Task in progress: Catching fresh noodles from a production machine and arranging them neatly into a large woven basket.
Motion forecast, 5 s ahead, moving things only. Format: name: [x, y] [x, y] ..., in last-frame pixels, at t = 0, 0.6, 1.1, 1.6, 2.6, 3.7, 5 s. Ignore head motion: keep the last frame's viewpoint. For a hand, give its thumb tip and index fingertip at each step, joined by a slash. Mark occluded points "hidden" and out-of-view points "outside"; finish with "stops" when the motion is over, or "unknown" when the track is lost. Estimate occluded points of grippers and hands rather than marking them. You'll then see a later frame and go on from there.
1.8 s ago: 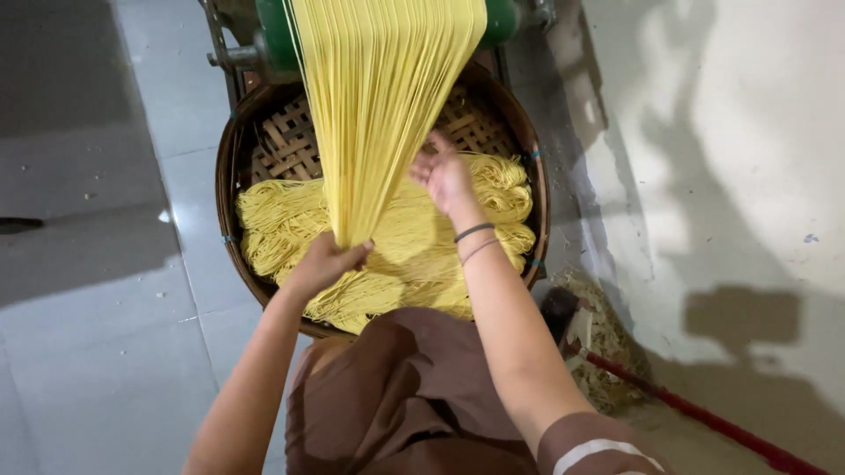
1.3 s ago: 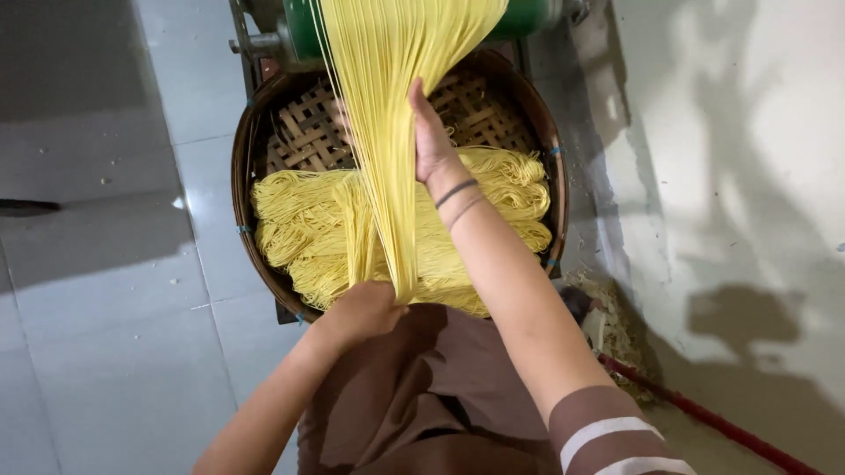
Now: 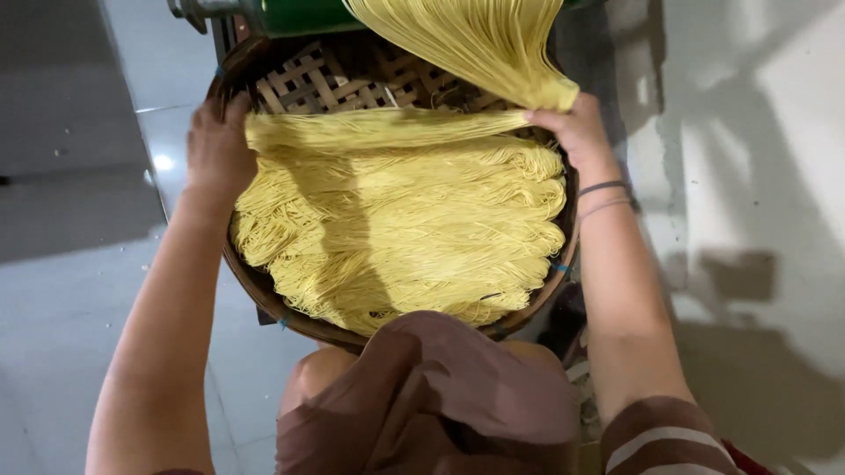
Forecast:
fresh yellow noodle strands: [462, 99] [464, 74] [471, 48] [477, 85] [384, 130] [356, 72] [428, 33]
left hand: [250, 150]/[249, 106] [383, 108]/[348, 54] [547, 67]/[518, 66] [545, 164]/[531, 155] [394, 137]/[424, 104] [294, 99]/[296, 82] [239, 177]/[198, 131]
right hand: [523, 117]/[533, 98] [514, 131]/[525, 131] [488, 135]/[532, 64] [583, 41]/[485, 61] [504, 199]/[503, 198] [524, 145]/[525, 133] [534, 179]/[579, 123]

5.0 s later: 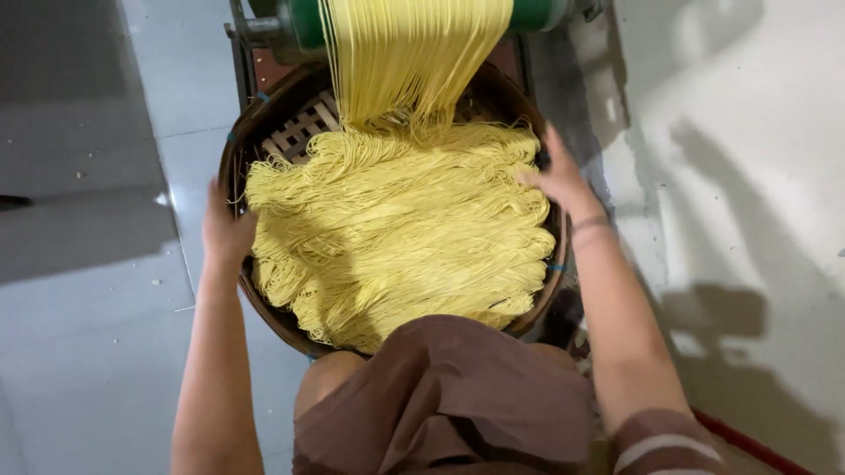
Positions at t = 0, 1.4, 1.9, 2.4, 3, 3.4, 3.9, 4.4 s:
fresh yellow noodle strands: [409, 73] [410, 107] [451, 106] [438, 100] [458, 95] [466, 119] [392, 106] [394, 91]
left hand: [255, 218]/[214, 182] [275, 137]/[269, 100] [290, 158]/[281, 155] [474, 97]/[443, 94] [524, 147]/[523, 131] [507, 131]/[507, 128] [391, 120]/[391, 114] [354, 72]/[340, 60]
right hand: [520, 184]/[551, 131] [456, 89]/[465, 67] [456, 132]/[465, 125] [450, 166]/[451, 154] [476, 139]/[463, 119] [456, 238]/[454, 230] [533, 117]/[536, 101] [482, 123]/[485, 87]

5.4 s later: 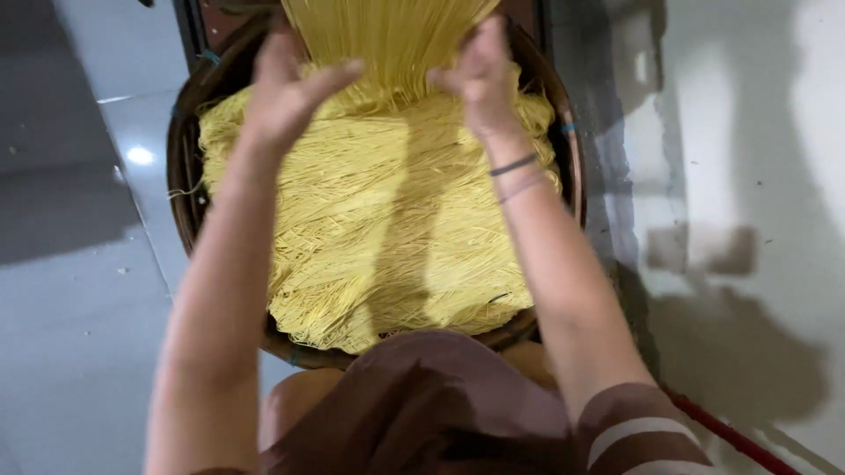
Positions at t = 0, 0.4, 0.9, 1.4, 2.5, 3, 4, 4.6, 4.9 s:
fresh yellow noodle strands: [385, 50] [364, 42] [328, 53] [412, 94] [416, 49] [378, 66] [359, 49] [366, 56] [357, 64]
left hand: [366, 62]/[283, 23] [383, 94]/[372, 108] [320, 99]/[313, 96] [405, 236]/[381, 231] [302, 87]/[286, 43] [286, 76]/[290, 74] [386, 88]/[322, 101] [368, 193]/[359, 206] [328, 237]/[353, 186]
right hand: [423, 62]/[462, 40] [390, 173]/[382, 112] [566, 237]/[582, 225] [485, 101]/[467, 77] [493, 70]/[503, 51] [399, 85]/[400, 87] [301, 111]/[312, 113] [500, 41]/[437, 44] [314, 129]/[293, 131]

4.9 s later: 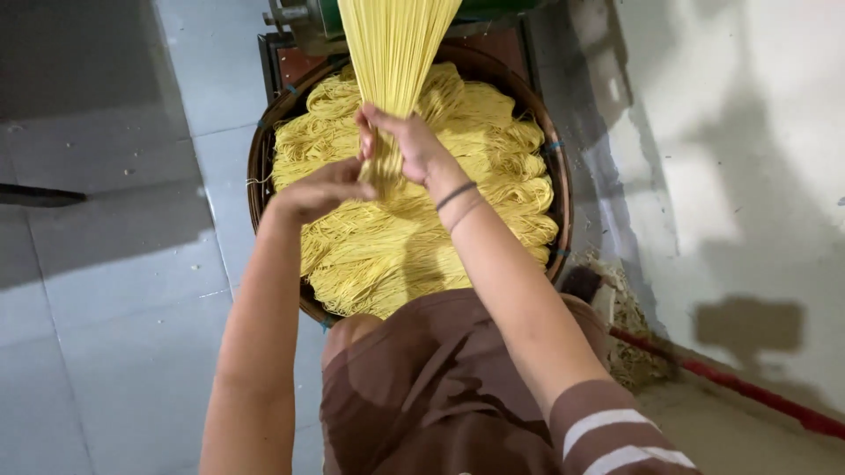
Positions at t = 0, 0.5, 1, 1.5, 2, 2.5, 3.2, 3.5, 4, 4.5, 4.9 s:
fresh yellow noodle strands: [393, 73] [396, 109] [407, 133] [388, 172] [403, 192] [411, 197] [428, 191] [440, 177] [468, 182] [495, 187] [438, 179]
left hand: [367, 187]/[384, 162] [428, 132]/[425, 141] [431, 228]/[425, 235] [410, 304]/[396, 317] [378, 315]/[338, 322] [368, 319]/[348, 291] [450, 204]/[456, 200] [477, 224]/[476, 217] [530, 307]/[536, 308] [497, 169]/[527, 188] [447, 180]/[468, 170]
right hand: [363, 112]/[347, 119] [368, 201]/[368, 180] [446, 178]/[430, 142] [419, 160]/[353, 172] [420, 168]/[379, 170] [394, 243]/[405, 240] [427, 299]/[435, 301] [459, 287]/[467, 285] [513, 175]/[433, 198] [522, 294]/[504, 276] [525, 276]/[531, 271]

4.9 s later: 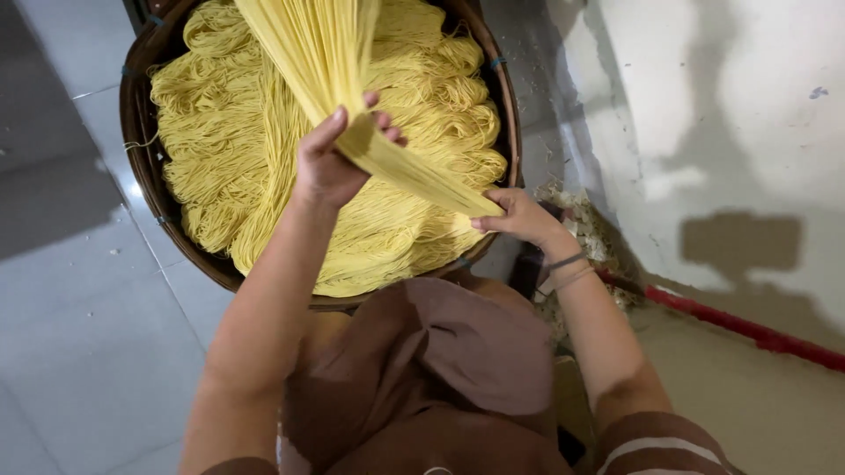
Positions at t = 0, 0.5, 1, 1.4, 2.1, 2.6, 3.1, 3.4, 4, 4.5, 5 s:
fresh yellow noodle strands: [350, 119] [320, 100] [290, 115] [276, 106] [262, 130] [257, 155] [262, 169] [325, 175] [406, 144] [422, 90] [419, 95]
left hand: [348, 119]/[377, 104] [365, 208]/[370, 212] [384, 255]/[379, 256] [297, 235]/[297, 218] [327, 205]/[335, 211] [380, 295]/[380, 302] [395, 350]/[384, 349] [317, 332]/[310, 327] [234, 246]/[235, 221] [275, 181]/[257, 145] unknown
right hand: [472, 223]/[479, 216] [461, 204]/[461, 186] [281, 89]/[260, 101] [299, 194]/[304, 213] [367, 231]/[359, 190] [353, 9]/outside outside/[240, 11] [372, 52]/[374, 64] [452, 124]/[452, 138] [465, 179]/[472, 178] [468, 198]/[478, 185]

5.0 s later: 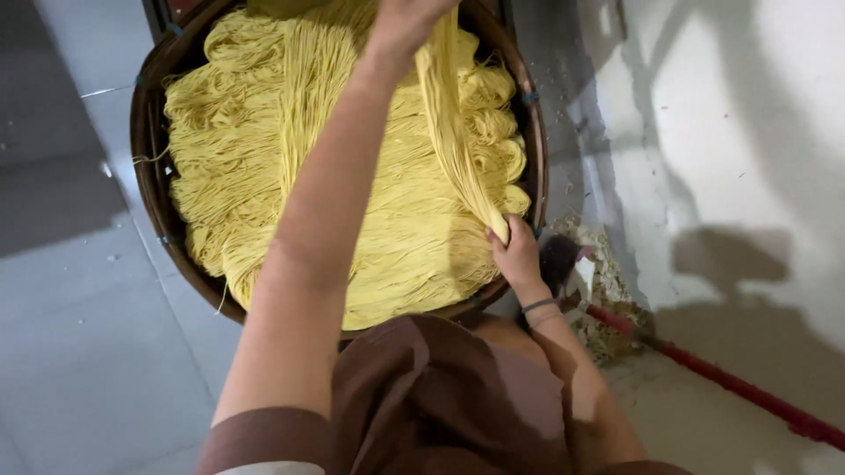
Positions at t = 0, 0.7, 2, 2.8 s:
fresh yellow noodle strands: [449, 125] [427, 97] [287, 65] [287, 65]
right hand: [487, 229]/[497, 216] [452, 195]/[458, 179] [481, 70]/[499, 10] outside

